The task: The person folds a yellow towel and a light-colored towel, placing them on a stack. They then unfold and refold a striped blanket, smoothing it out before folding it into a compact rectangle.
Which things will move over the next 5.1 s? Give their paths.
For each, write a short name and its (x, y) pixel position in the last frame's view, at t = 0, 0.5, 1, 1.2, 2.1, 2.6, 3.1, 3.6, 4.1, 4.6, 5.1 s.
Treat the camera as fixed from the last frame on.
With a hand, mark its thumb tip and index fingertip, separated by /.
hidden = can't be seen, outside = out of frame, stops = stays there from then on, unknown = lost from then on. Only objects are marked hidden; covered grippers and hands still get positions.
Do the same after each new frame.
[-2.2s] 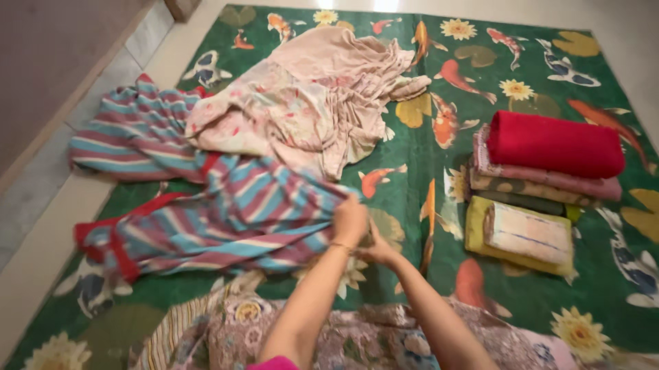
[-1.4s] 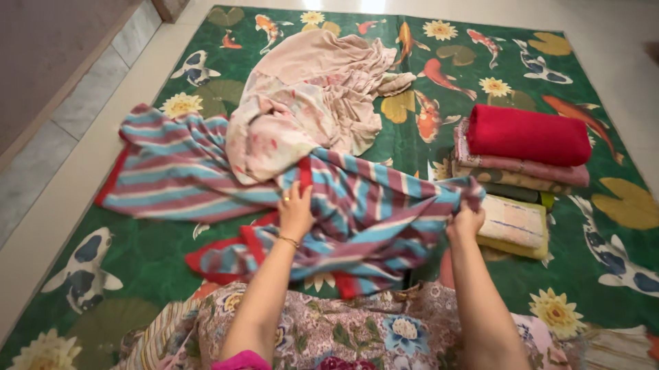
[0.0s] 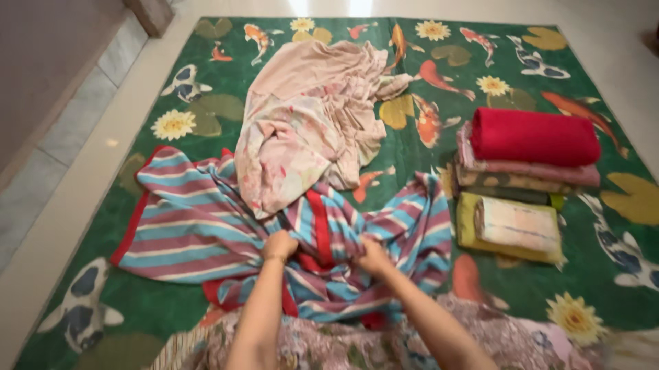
striped blanket with red trim: (314, 245) (387, 242) (365, 246) (365, 227) (301, 217) (320, 245) (393, 197) (345, 218) (339, 205) (339, 221) (350, 210)
pale pink floral sheet: (309, 118) (309, 118) (307, 113) (302, 110) (210, 159) (191, 165) stops
left hand: (291, 241)/(286, 239) (395, 215)/(390, 202) (335, 186)/(339, 165) (321, 179)/(331, 155) (214, 223)/(181, 214) (298, 247)/(256, 224) (232, 191)/(230, 172) (301, 252)/(293, 236) (344, 276)/(344, 252) (335, 263)/(345, 253) (311, 225)/(312, 210)
right hand: (352, 258)/(353, 241) (461, 203)/(489, 193) (396, 233)/(409, 211) (373, 205)/(381, 188) (272, 231)/(266, 211) (348, 206)/(341, 197) (520, 157)/(521, 143) (405, 225)/(416, 213) (382, 299)/(388, 268) (386, 302)/(376, 285) (503, 225)/(495, 215)

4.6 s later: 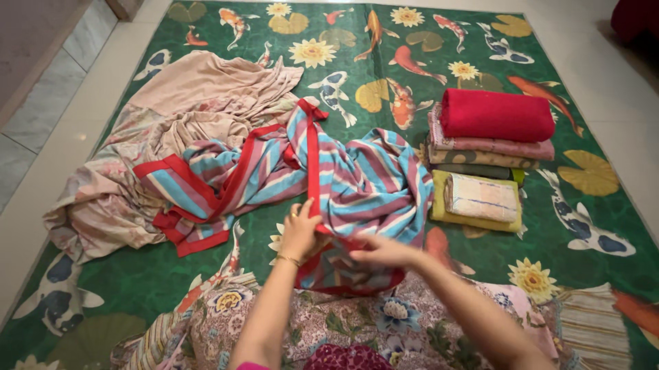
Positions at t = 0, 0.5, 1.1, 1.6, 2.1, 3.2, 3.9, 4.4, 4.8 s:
striped blanket with red trim: (314, 190) (324, 179) (329, 182) (309, 175) (307, 186) (307, 172) (303, 171) (351, 186) (333, 174)
left hand: (312, 230)/(321, 221) (288, 194)/(290, 180) (400, 261)/(408, 253) (341, 222)/(328, 194) (352, 187)/(349, 182) (345, 203)/(339, 193) (366, 145)/(374, 129) (329, 156)/(328, 151) (386, 144)/(387, 140)
right hand: (355, 257)/(346, 245) (456, 189)/(451, 182) (357, 199)/(362, 188) (373, 203)/(361, 188) (380, 207)/(378, 191) (356, 176)/(352, 168) (371, 167)/(379, 132) (457, 136)/(448, 129) (392, 180)/(405, 141)

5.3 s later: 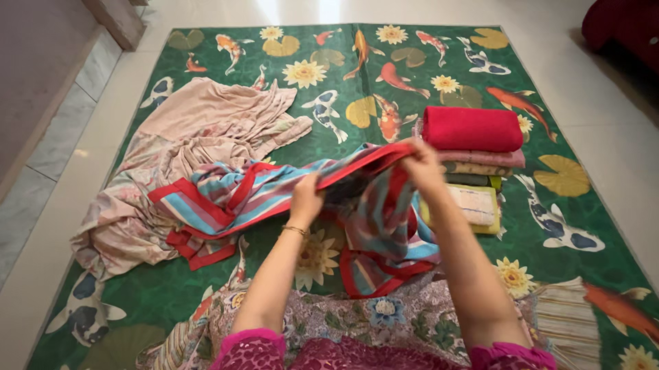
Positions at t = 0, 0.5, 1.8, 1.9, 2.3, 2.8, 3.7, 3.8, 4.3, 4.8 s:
striped blanket with red trim: (340, 195) (339, 197) (299, 200) (298, 197) (300, 199) (330, 202) (330, 208) (339, 219) (345, 205) (342, 192)
left hand: (322, 187)/(320, 175) (335, 166)/(335, 161) (344, 181)/(348, 173) (337, 180)/(340, 168) (339, 187)/(342, 175) (321, 177)/(320, 174) (317, 178)/(316, 171) (333, 186)/(336, 173) (262, 195)/(262, 182) (176, 176)/(171, 161)
right hand: (400, 157)/(397, 151) (365, 186)/(372, 162) (348, 190)/(348, 173) (353, 174)/(355, 170) (346, 199)/(342, 177) (355, 174)/(354, 173) (363, 194)/(366, 166) (350, 197)/(346, 174) (400, 144)/(396, 144) (464, 114)/(461, 112)

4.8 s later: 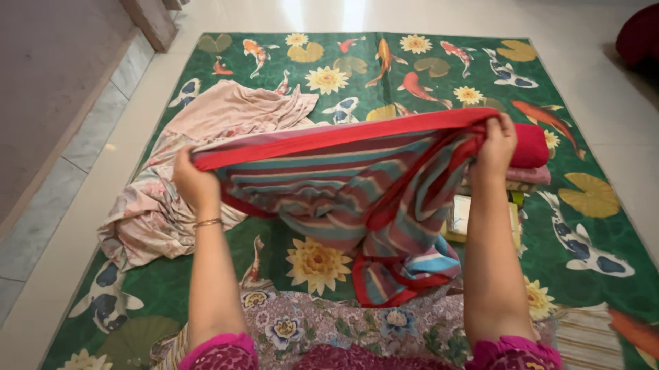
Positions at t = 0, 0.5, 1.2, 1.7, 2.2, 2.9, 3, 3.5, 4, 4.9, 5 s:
striped blanket with red trim: (360, 190) (365, 208) (355, 202) (356, 204) (377, 194) (377, 209) (377, 210) (374, 213) (384, 210) (387, 197) (388, 197)
left hand: (199, 165)/(195, 151) (210, 166)/(216, 155) (272, 181)/(269, 177) (322, 194)/(317, 185) (357, 195)/(359, 188) (357, 192)/(358, 186) (357, 189)/(358, 185) (357, 187)/(362, 181) (375, 204)/(359, 185) (349, 215)/(345, 196) (352, 212)/(349, 190)
right hand: (488, 118)/(486, 115) (452, 124)/(445, 126) (393, 195)/(396, 188) (373, 190)/(373, 184) (364, 196)/(366, 193) (364, 191)/(361, 173) (366, 193)/(363, 172) (365, 190)/(371, 187) (374, 162)/(375, 156) (432, 120)/(434, 118) (434, 122)/(434, 119)

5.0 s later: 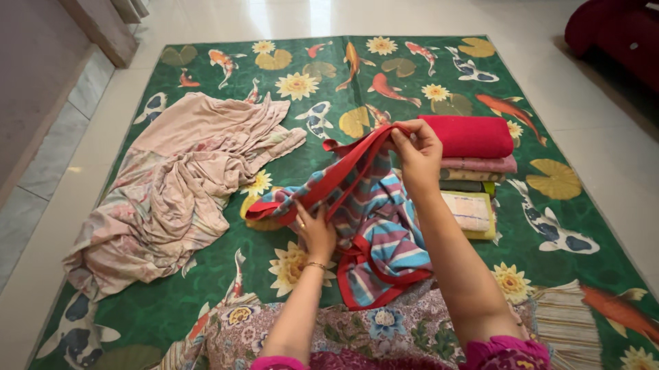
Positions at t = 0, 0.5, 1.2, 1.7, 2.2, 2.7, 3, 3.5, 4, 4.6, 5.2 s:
striped blanket with red trim: (360, 206) (357, 211) (354, 213) (331, 203) (322, 206) (323, 202) (324, 209) (320, 209) (316, 211) (317, 215) (336, 209)
left hand: (329, 221)/(324, 200) (338, 203)/(334, 185) (330, 226)/(327, 222) (205, 142)/(197, 135) (271, 165)/(270, 161) (267, 177)/(268, 167) (285, 210)/(286, 205) (311, 226)/(313, 222) (309, 217)/(307, 207) (250, 222)/(247, 217) (294, 199)/(299, 195)
right hand: (396, 130)/(396, 127) (377, 142)/(379, 139) (387, 133)/(386, 131) (389, 154)/(391, 153) (450, 144)/(454, 145) (445, 154)/(448, 155) (451, 193)/(452, 195) (340, 220)/(341, 205) (350, 194)/(348, 188) (388, 188)/(388, 181) (424, 189)/(422, 182)

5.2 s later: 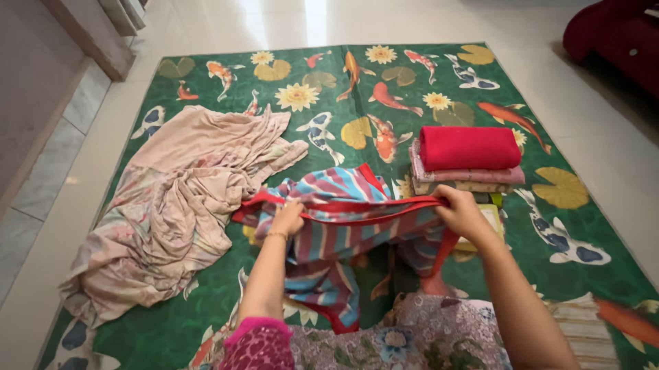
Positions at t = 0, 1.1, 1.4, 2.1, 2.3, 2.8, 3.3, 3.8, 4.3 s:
striped blanket with red trim: (345, 226) (347, 234) (325, 185) (354, 236) (356, 236) (342, 235) (337, 236) (352, 234) (352, 228)
left hand: (301, 216)/(306, 211) (275, 205)/(273, 191) (195, 132)/(182, 117) (241, 219)/(239, 210) (309, 212)/(313, 208) (293, 248)/(291, 240) (301, 261)/(292, 245) (284, 260)/(285, 259) (266, 194)/(266, 189)
right hand: (437, 207)/(436, 200) (439, 201)/(439, 195) (466, 153)/(467, 145) (504, 195)/(499, 187) (493, 194)/(499, 194) (369, 224)/(367, 216) (380, 210)/(377, 204) (451, 201)/(452, 196) (442, 186)/(444, 178)

